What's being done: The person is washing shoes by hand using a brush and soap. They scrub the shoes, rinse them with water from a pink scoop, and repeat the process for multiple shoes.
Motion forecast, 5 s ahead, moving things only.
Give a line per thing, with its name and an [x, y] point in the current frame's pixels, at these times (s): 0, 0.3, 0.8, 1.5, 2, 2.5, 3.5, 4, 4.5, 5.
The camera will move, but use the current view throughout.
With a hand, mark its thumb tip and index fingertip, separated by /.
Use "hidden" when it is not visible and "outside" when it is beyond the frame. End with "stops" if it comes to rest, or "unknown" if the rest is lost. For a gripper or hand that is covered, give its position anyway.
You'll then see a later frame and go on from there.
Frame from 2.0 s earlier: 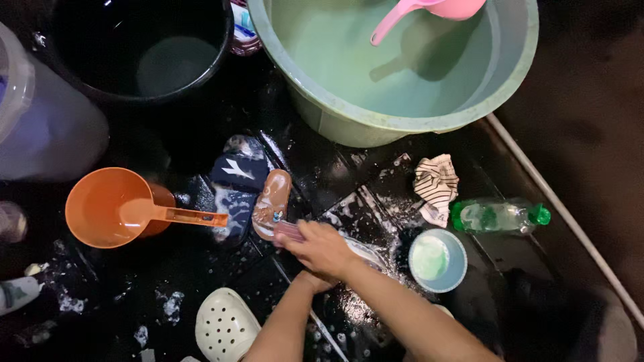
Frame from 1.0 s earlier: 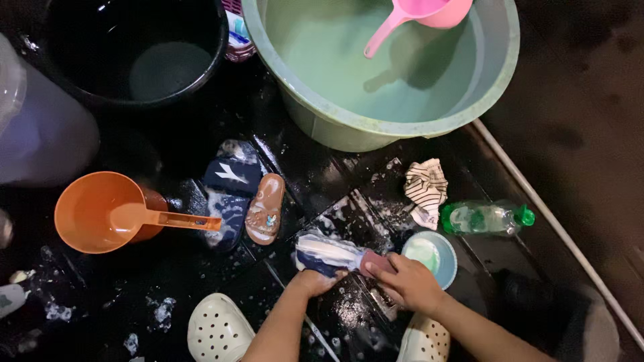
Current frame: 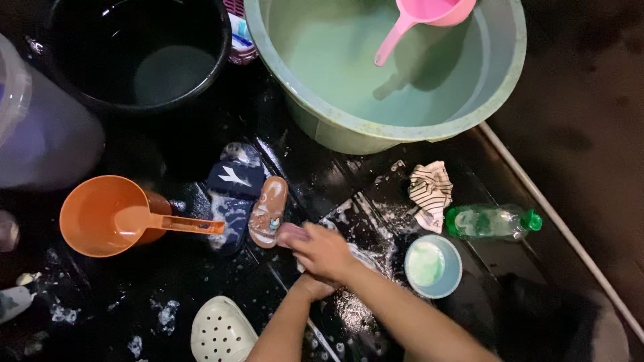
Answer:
navy and white sneaker: [350, 259] [323, 259] [348, 260] [350, 258] [327, 259] [320, 255] [343, 247] [358, 262] [332, 257] [342, 258]
purple scrub brush: [293, 235] [340, 252] [279, 241] [278, 240] [353, 263] [361, 263] [423, 269] [457, 278] [393, 327] [381, 334]
left hand: [348, 276]/[350, 261] [347, 276]/[349, 259] [349, 276]/[350, 259] [348, 276]/[349, 258] [348, 278]/[347, 261] [339, 274]/[340, 259] [347, 260]/[343, 264] [387, 294]/[375, 288] [325, 261]/[350, 244] [305, 258]/[344, 255]
right hand: [298, 257]/[286, 239] [342, 274]/[329, 255] [283, 253]/[267, 245] [286, 256]/[266, 246] [354, 286]/[340, 267] [362, 285]/[349, 262] [440, 261]/[420, 252] [465, 283]/[489, 251] [392, 342]/[400, 299] [372, 355]/[386, 315]

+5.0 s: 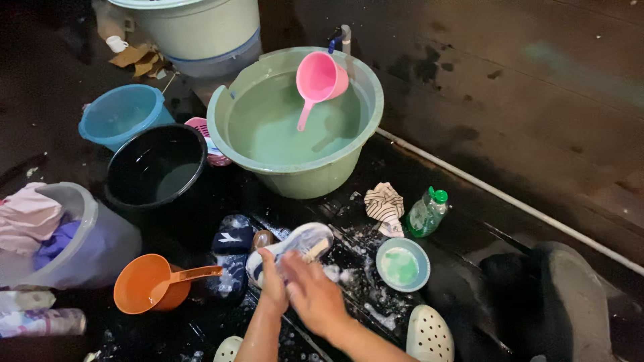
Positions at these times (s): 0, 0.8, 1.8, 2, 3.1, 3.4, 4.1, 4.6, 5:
navy and white sneaker: [292, 251] [309, 279] [306, 296] [303, 299] [306, 277] [298, 270] [277, 282] stops
purple scrub brush: [293, 269] [332, 267] [330, 271] [317, 276] [339, 271] [330, 281] [303, 247] [307, 259] [297, 242]
left hand: [259, 253]/[297, 251] [303, 293]/[303, 291] [307, 295]/[297, 289] [302, 284]/[297, 288] [301, 294]/[290, 268] [300, 263]/[284, 248] [294, 249]/[317, 266] [289, 248]/[312, 267] [287, 244]/[313, 253]
right hand: [292, 287]/[290, 255] [332, 274]/[330, 252] [328, 270]/[338, 253] [314, 285]/[324, 261] [342, 263]/[342, 255] [333, 272]/[334, 262] [305, 252]/[308, 236] [306, 271]/[307, 249] [298, 252]/[299, 235]

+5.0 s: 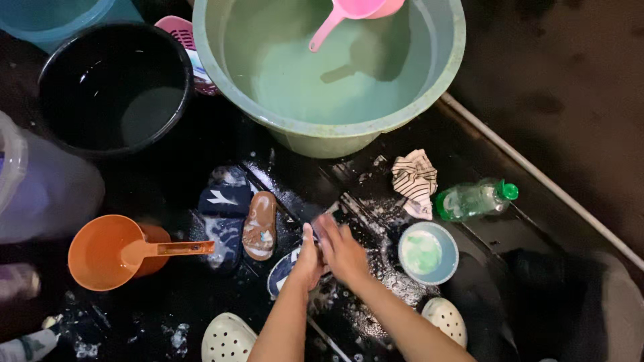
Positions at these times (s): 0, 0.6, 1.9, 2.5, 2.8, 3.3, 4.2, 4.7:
navy and white sneaker: [288, 269] [286, 269] [314, 251] [297, 267] [324, 264] [330, 274] [335, 295] [336, 301]
purple scrub brush: [322, 231] [327, 247] [366, 271] [324, 265] [365, 269] [380, 269] [374, 286] [371, 296]
left hand: [306, 226]/[333, 235] [306, 226]/[335, 234] [314, 240]/[316, 239] [321, 257]/[327, 244] [304, 247]/[319, 244] [321, 244]/[321, 257] [351, 263]/[339, 269] [347, 273]/[333, 282]
right hand: [324, 244]/[325, 221] [328, 263]/[328, 238] [370, 268]/[373, 248] [330, 281]/[348, 249] [360, 286]/[375, 260] [376, 288]/[389, 258] [381, 311]/[377, 273] [374, 322]/[368, 287]

